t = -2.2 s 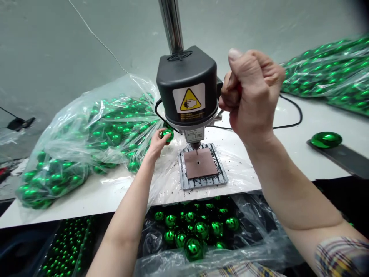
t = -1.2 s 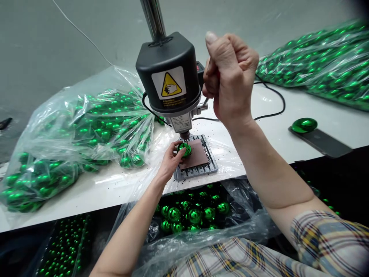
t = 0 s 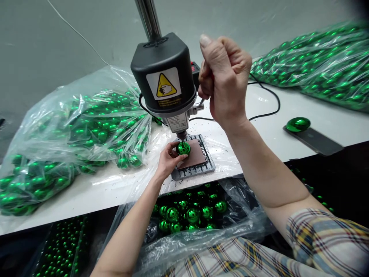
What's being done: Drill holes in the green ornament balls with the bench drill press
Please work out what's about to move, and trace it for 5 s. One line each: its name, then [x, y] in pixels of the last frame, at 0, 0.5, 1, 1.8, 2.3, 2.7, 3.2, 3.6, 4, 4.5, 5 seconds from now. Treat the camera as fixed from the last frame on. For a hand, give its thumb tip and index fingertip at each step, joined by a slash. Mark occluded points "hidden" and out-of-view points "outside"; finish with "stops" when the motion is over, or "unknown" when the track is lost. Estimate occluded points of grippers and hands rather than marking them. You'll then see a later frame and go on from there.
drill press feed lever with red knob: [206, 92] [205, 92] [206, 92] [211, 114] [207, 100] [203, 89] [200, 83] [200, 78] [200, 84] [203, 86] [203, 89]
shiny green ornament ball: [183, 148] [180, 149] [188, 150] [187, 151] [187, 150] [185, 152] [197, 219] stops
shiny green ornament ball: hidden hidden hidden hidden hidden hidden [154, 120] [157, 123] [157, 144] [173, 152] [171, 155]
left hand: [188, 155]/[180, 143] [186, 153]/[177, 145] [193, 157]/[185, 147] [194, 156]/[184, 146] [194, 156]/[184, 146] [193, 156]/[184, 147] [160, 130]/[159, 131] [164, 126]/[160, 121] [154, 142]/[157, 138] [168, 147]/[176, 148] [171, 152]/[173, 152]
right hand: [203, 13]/[212, 75] outside/[215, 74] [207, 7]/[214, 74] [210, 98]/[226, 126] unknown

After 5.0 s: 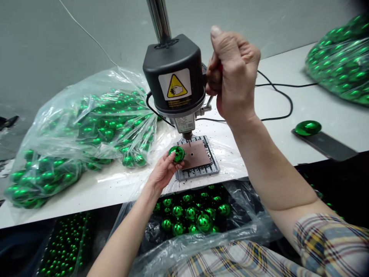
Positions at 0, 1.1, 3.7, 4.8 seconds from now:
drill press feed lever with red knob: [214, 89] [214, 93] [209, 81] [214, 87]
shiny green ornament ball: [176, 155] [191, 151] hidden hidden
left hand: [176, 152]/[178, 152] [198, 156]/[190, 144] [177, 119]/[174, 118] [189, 152]/[179, 145]
right hand: outside/[219, 67] [216, 22]/[221, 78] [208, 11]/[214, 74] outside/[217, 72]

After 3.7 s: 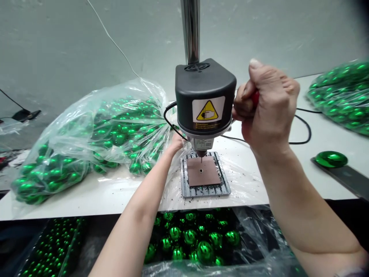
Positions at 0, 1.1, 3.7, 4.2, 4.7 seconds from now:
drill press feed lever with red knob: [242, 106] [249, 114] [244, 106] stops
left hand: [189, 131]/[186, 129] [200, 167]/[189, 159] unknown
right hand: [256, 44]/[248, 100] [282, 30]/[252, 98] [246, 72]/[248, 101] [244, 71]/[247, 102] [241, 70]/[248, 101]

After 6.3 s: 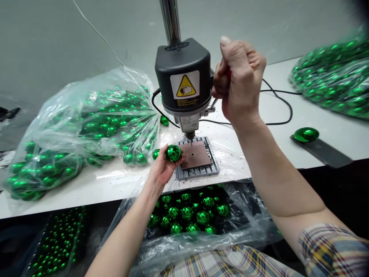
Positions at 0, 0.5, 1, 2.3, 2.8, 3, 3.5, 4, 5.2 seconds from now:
drill press feed lever with red knob: [219, 90] [220, 91] [222, 90] [222, 123] [223, 116] [221, 93] stops
shiny green ornament ball: [173, 153] [182, 148] [190, 149] [193, 151] [193, 151] [188, 155] hidden hidden hidden
shiny green ornament ball: [157, 155] [157, 155] [157, 155] [157, 155] [157, 155] [157, 155] [161, 155] [168, 153] [185, 148]
left hand: [170, 144]/[174, 147] [183, 147]/[176, 143] [195, 153]/[188, 143] [200, 157]/[191, 145] [199, 157]/[191, 145] [195, 162]/[187, 153] [165, 159]/[164, 148] [158, 143]/[166, 143] [190, 152]/[181, 144]
right hand: outside/[227, 74] outside/[227, 75] outside/[227, 74] [227, 120]/[235, 141] [228, 104]/[231, 130] [224, 29]/[226, 83] [220, 32]/[226, 82] [243, 7]/[228, 81] [233, 23]/[229, 80]

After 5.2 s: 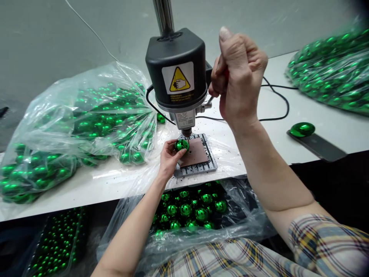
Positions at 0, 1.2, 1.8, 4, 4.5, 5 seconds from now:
drill press feed lever with red knob: [216, 88] [218, 88] [219, 92] [214, 80] [213, 82] [214, 83]
shiny green ornament ball: [182, 145] [187, 146] [191, 148] hidden hidden hidden
shiny green ornament ball: [161, 118] [161, 118] [161, 118] hidden [164, 144] [172, 150]
left hand: [187, 149]/[178, 142] [189, 150]/[183, 140] [197, 154]/[188, 143] unknown
right hand: [229, 6]/[225, 74] outside/[229, 75] [227, 22]/[229, 79] [214, 32]/[221, 73] [215, 27]/[221, 71] outside/[223, 70]

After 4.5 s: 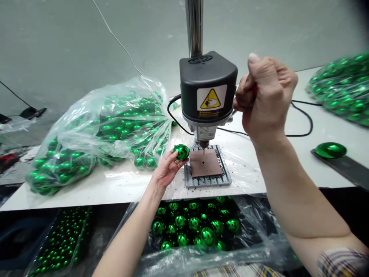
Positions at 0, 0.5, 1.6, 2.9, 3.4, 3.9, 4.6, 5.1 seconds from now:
drill press feed lever with red knob: [242, 100] [244, 102] [252, 101] [255, 101] [255, 101] [252, 101] [252, 108] [252, 123]
shiny green ornament ball: [181, 152] [191, 160] [213, 157] [198, 161] [204, 155] [212, 158] stops
left hand: [177, 151]/[178, 149] [182, 153]/[184, 151] [231, 165]/[239, 153] [185, 152]/[186, 151] [198, 156]/[191, 148] [207, 164]/[203, 151] [210, 164]/[202, 151] [211, 165]/[202, 151]
right hand: [250, 53]/[252, 90] [269, 30]/[253, 89] [290, 21]/[257, 86] [273, 33]/[259, 87] [286, 22]/[260, 88] [277, 26]/[260, 88] [286, 41]/[260, 100] [258, 101]/[260, 133]

